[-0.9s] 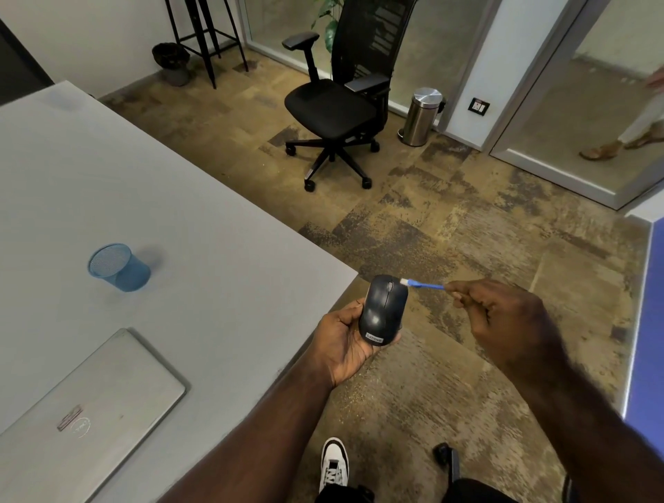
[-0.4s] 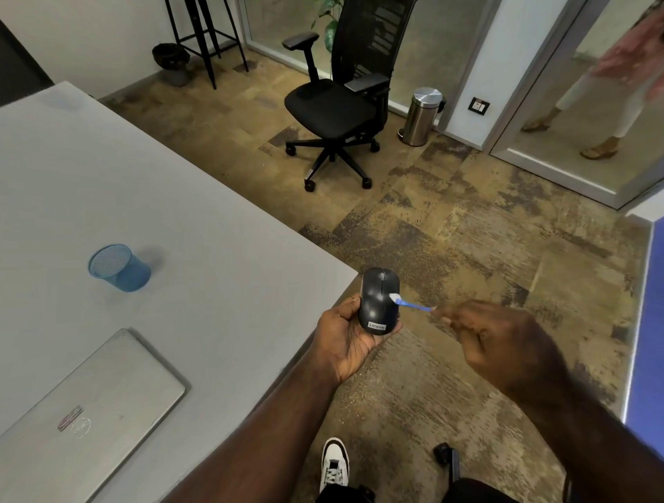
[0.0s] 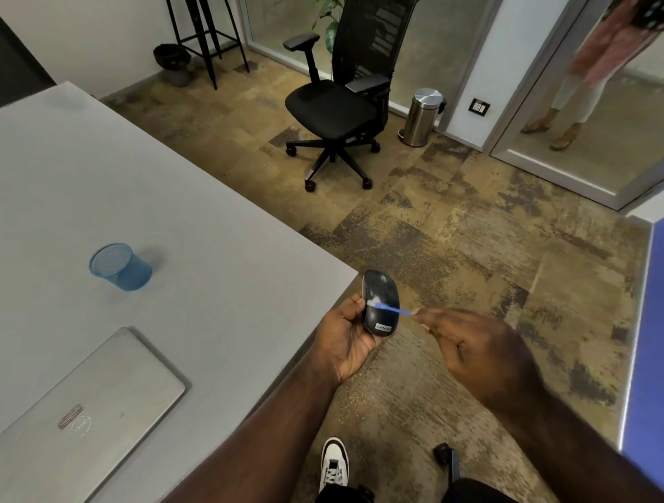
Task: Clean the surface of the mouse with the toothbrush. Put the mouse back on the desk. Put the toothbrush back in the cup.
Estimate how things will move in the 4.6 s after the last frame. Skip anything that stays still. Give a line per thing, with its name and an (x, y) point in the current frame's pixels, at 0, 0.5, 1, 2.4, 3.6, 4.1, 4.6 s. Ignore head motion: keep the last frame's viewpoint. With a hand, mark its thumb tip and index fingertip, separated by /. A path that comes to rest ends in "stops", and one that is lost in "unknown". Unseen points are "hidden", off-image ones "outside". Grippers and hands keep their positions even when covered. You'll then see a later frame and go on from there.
black wireless mouse: (380, 303) (373, 308) (318, 307) (202, 314) (206, 318) stops
blue toothbrush: (399, 311) (422, 278) (371, 272) (207, 290) (153, 257) (102, 256) (108, 267)
left hand: (367, 305)/(383, 291) (357, 311)/(375, 296) (303, 302)/(321, 294) (196, 317)/(196, 318) (128, 327)/(121, 319) (92, 344)/(65, 342) (76, 345)/(58, 346)
right hand: (432, 333)/(416, 313) (442, 290)/(437, 275) (394, 278)/(386, 267) (218, 298)/(211, 302) (166, 257)/(170, 257) (107, 247)/(111, 247) (129, 266)/(127, 267)

